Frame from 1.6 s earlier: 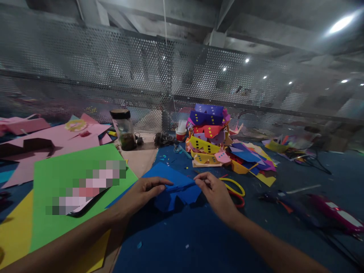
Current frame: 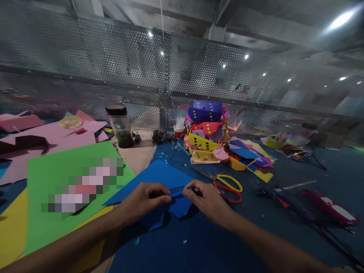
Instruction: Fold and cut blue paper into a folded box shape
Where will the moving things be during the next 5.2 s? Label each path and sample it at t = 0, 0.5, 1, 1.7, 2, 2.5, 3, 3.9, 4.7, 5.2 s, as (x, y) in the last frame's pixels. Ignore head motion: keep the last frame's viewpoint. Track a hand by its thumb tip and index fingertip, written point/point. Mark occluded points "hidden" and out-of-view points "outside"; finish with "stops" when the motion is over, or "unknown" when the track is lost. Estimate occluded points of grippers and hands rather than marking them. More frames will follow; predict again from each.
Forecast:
blue paper glasses cutout: (172, 205) (173, 208) (174, 209) (172, 211) (170, 213) (177, 200) (176, 193) (180, 202) (179, 216) (182, 217)
left hand: (174, 197)/(171, 201) (176, 200)/(174, 202) (175, 199)/(173, 205) (174, 200)/(172, 207) (175, 200)/(171, 209) (174, 194)/(174, 196) (166, 180)/(175, 189) (174, 208)/(174, 203) (170, 186)/(166, 193) (171, 193)/(169, 196)
right hand: (184, 190)/(184, 195) (182, 194)/(186, 200) (180, 197)/(180, 203) (180, 194)/(190, 206) (181, 193)/(194, 206) (187, 183)/(195, 197) (194, 175)/(196, 187) (190, 182)/(190, 171) (181, 189)/(181, 184) (182, 186)/(184, 185)

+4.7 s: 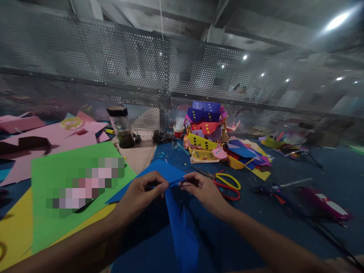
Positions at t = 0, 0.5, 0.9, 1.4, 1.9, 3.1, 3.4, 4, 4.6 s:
blue paper glasses cutout: (180, 212) (182, 213) (182, 216) (182, 216) (181, 217) (182, 219) stops
left hand: (170, 184)/(167, 191) (171, 190)/(169, 194) (176, 192)/(175, 194) (176, 192)/(175, 194) (175, 196)/(176, 199) (176, 197)/(176, 202) stops
right hand: (181, 186)/(181, 182) (182, 184)/(184, 183) (179, 189)/(180, 188) (180, 191)/(178, 189) (182, 186)/(180, 190) (177, 197)/(179, 198) (176, 200)/(178, 199) stops

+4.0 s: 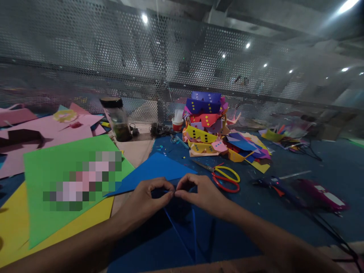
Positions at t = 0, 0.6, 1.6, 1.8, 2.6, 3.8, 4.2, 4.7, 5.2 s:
blue paper glasses cutout: (180, 212) (182, 212) (176, 216) (175, 217) (177, 216) (171, 221) stops

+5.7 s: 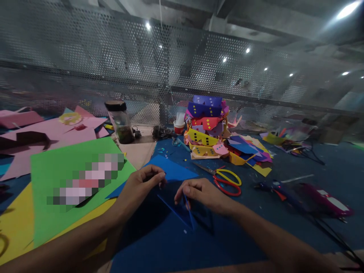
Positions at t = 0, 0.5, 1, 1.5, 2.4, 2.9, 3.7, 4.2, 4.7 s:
blue paper glasses cutout: (173, 201) (175, 185) (177, 178) (179, 180) (181, 178) (181, 175) (177, 176) (172, 176) (176, 183)
left hand: (167, 174)/(164, 176) (161, 167)/(163, 166) (165, 173)/(168, 165) (176, 189)/(177, 188) (174, 186)/(176, 185) (163, 196)/(178, 183) (167, 191)/(182, 182) (177, 199)/(185, 189) (167, 176)/(171, 170)
right hand: (182, 188)/(177, 201) (187, 175)/(183, 180) (187, 174)/(187, 178) (183, 180)/(184, 180) (182, 182)/(183, 181) (186, 178)/(186, 178) (191, 170)/(189, 170) (185, 177)/(181, 170) (186, 177)/(180, 171)

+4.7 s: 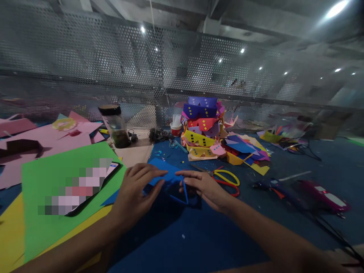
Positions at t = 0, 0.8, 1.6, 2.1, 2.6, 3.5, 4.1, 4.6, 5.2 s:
blue paper glasses cutout: (172, 187) (167, 191) (173, 194) (179, 209) (181, 213) (181, 213) (179, 209) (170, 201) (173, 176)
left hand: (163, 180)/(168, 173) (173, 180)/(174, 176) (182, 182)/(180, 182) (182, 181)/(180, 185) (182, 182)/(180, 188) unknown
right hand: (183, 180)/(177, 174) (182, 182)/(182, 179) (180, 185)/(184, 183) (182, 186)/(185, 186) (184, 185)/(184, 185) (186, 185)/(185, 186) (184, 179)/(186, 180) (183, 179)/(183, 178) (188, 176)/(186, 175)

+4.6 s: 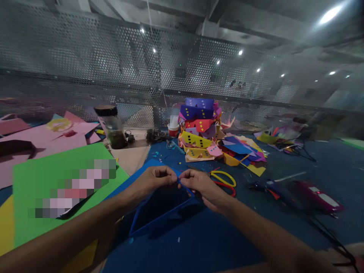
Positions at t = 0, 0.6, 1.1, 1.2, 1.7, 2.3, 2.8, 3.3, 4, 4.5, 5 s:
blue paper glasses cutout: (166, 202) (168, 178) (173, 175) (173, 175) (172, 174) (173, 172) (171, 173) (173, 174) (173, 172) (173, 173) (170, 179)
left hand: (179, 178)/(176, 180) (162, 162)/(161, 161) (178, 185)/(177, 185) (177, 184)/(177, 183) (175, 183)/(176, 186) (176, 185)/(177, 190) (174, 187)/(176, 190) (172, 191)/(179, 190) (171, 185)/(175, 186) (173, 187)/(177, 188) (156, 165)/(158, 152)
right hand: (179, 180)/(180, 179) (184, 177)/(182, 176) (182, 180)/(183, 177) (181, 180)/(183, 178) (179, 183)/(180, 182) (180, 185)/(181, 185) (180, 186)/(179, 193) (181, 186)/(183, 189) (184, 171)/(184, 176) (182, 181)/(179, 181) (185, 176)/(184, 178)

